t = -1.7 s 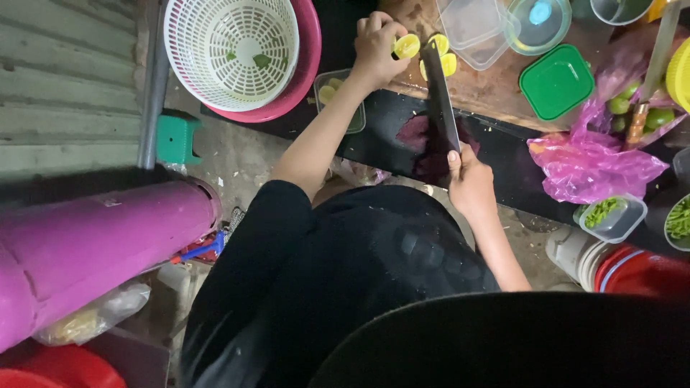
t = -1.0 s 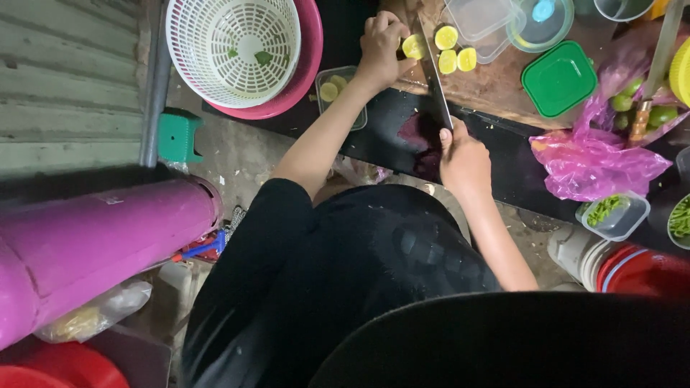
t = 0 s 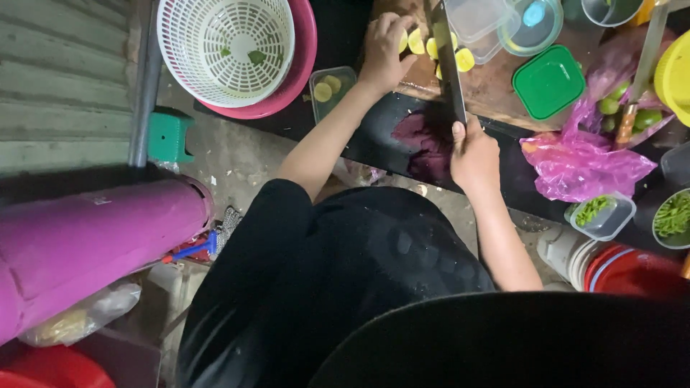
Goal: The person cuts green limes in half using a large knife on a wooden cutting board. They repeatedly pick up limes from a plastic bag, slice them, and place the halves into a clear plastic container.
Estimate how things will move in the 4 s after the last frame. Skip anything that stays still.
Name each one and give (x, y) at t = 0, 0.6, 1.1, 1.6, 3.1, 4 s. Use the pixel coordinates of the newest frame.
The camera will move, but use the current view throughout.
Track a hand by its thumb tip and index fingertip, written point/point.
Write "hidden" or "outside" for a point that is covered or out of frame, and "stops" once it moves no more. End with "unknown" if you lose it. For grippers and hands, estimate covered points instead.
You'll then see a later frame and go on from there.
large cleaver with wooden handle: (448, 67) (436, 86) (432, 90) (426, 92) (417, 75) (426, 69)
partly cut lime: (403, 41) (400, 46) (401, 56) (401, 56) (390, 52) (401, 40)
left hand: (414, 51)/(407, 24) (406, 62)/(399, 35) (404, 58)/(406, 51) (403, 59)/(400, 51) (388, 50)/(385, 52) (406, 50)/(399, 26)
right hand: (458, 123)/(458, 114) (448, 136)/(447, 130) (444, 143)/(443, 132) (438, 145)/(439, 129) (432, 124)/(434, 121) (434, 121)/(437, 111)

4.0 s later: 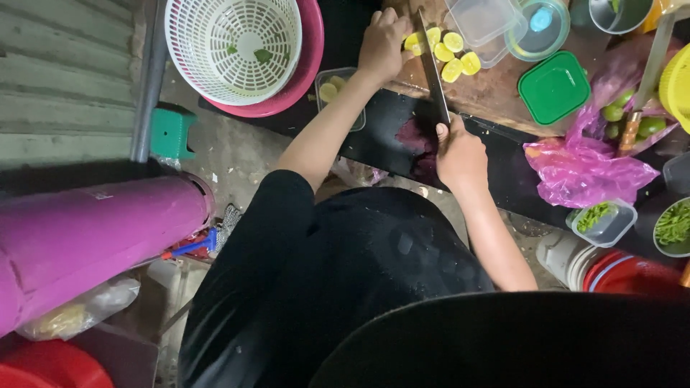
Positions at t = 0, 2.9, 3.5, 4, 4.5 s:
large cleaver with wooden handle: (434, 71) (416, 91) (403, 64) (405, 74) (408, 77)
partly cut lime: (410, 42) (391, 65) (388, 62) (382, 62) (375, 61)
left hand: (414, 52)/(408, 28) (392, 57)/(390, 62) (387, 59)/(389, 59) (383, 58)/(384, 63) (378, 62)/(374, 63)
right hand: (441, 124)/(444, 114) (429, 144)/(432, 128) (421, 118)/(424, 106) (420, 123)/(422, 113) (424, 124)/(428, 120)

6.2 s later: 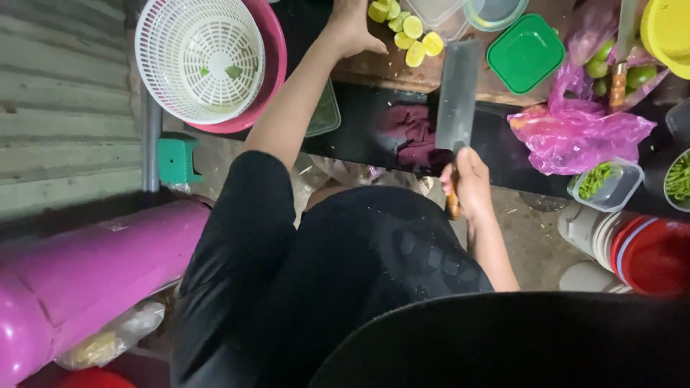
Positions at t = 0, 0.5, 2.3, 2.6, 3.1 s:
large cleaver with wooden handle: (457, 106) (419, 81) (459, 23) (505, 72) (499, 118)
clear rectangular plastic container: (434, 8) (434, 8) (434, 8) outside outside
left hand: (387, 49)/outside (403, 69)/outside outside (438, 16)/outside (427, 35)/outside
right hand: (463, 146)/(451, 170) (428, 123)/(422, 142) (468, 76)/(463, 95) (499, 125)/(488, 143) (497, 166)/(476, 189)

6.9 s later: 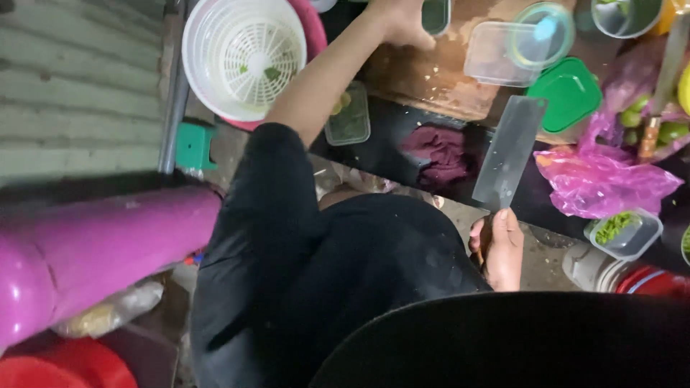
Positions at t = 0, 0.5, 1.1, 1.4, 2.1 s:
large cleaver with wooden handle: (507, 160) (476, 140) (597, 216) (625, 267) (633, 276)
clear rectangular plastic container: (431, 14) (344, 117) (339, 113) stops
left hand: (419, 54)/(417, 8) (349, 160)/(369, 100) (494, 144)/(510, 106) (611, 143)/(618, 146) (620, 152)/(660, 135)
right hand: (503, 209)/(478, 231) (482, 185)/(462, 215) (562, 255)/(543, 262) (582, 298)/(560, 304) (594, 302)/(572, 302)

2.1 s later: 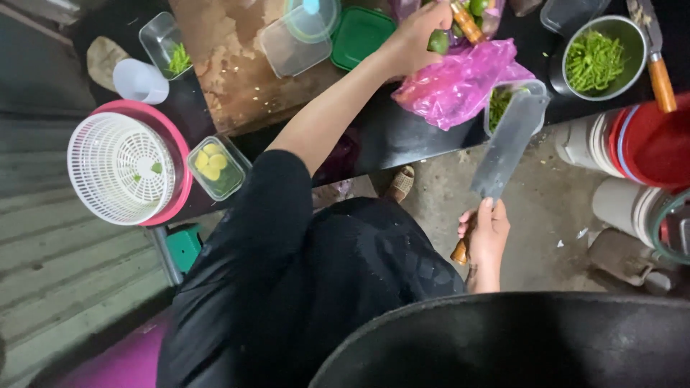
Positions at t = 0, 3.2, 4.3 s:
large cleaver with wooden handle: (506, 154) (258, 103) (247, 107)
green lime: (438, 42) (238, 89) (245, 89)
left hand: (435, 56)/(447, 24) (242, 97)/(234, 85) (244, 93)/(237, 90)
right hand: (489, 198)/(476, 208) (287, 138)/(302, 140) (278, 148)/(290, 132)

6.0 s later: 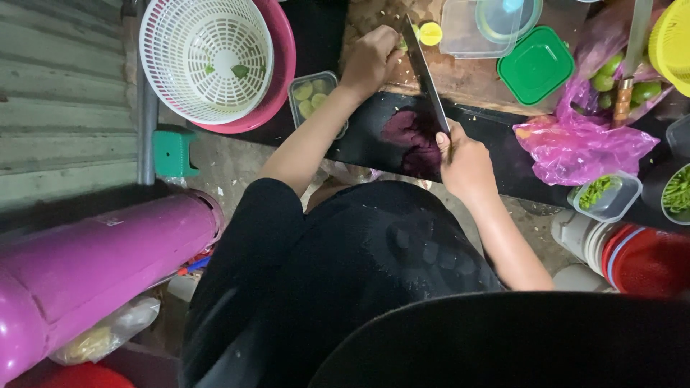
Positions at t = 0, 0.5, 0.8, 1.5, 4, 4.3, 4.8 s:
large cleaver with wooden handle: (426, 78) (416, 60) (411, 51) (415, 68) (635, 241) (569, 173) (432, 81)
green lime: (402, 44) (393, 44) (397, 40) (397, 47) (428, 35) stops
green lime: hidden hidden hidden hidden (637, 111) (551, 105) (391, 47)
left hand: (405, 47)/(397, 48) (410, 47)/(389, 48) (399, 46)/(390, 48) (398, 46)/(388, 47) (622, 126)/(646, 98) (550, 122)/(563, 90) (403, 59)/(384, 43)
right hand: (442, 134)/(443, 120) (434, 117)/(436, 105) (432, 107)/(432, 97) (434, 120)/(437, 112) (596, 276)/(575, 275) (550, 224)/(534, 229) (446, 138)/(444, 123)

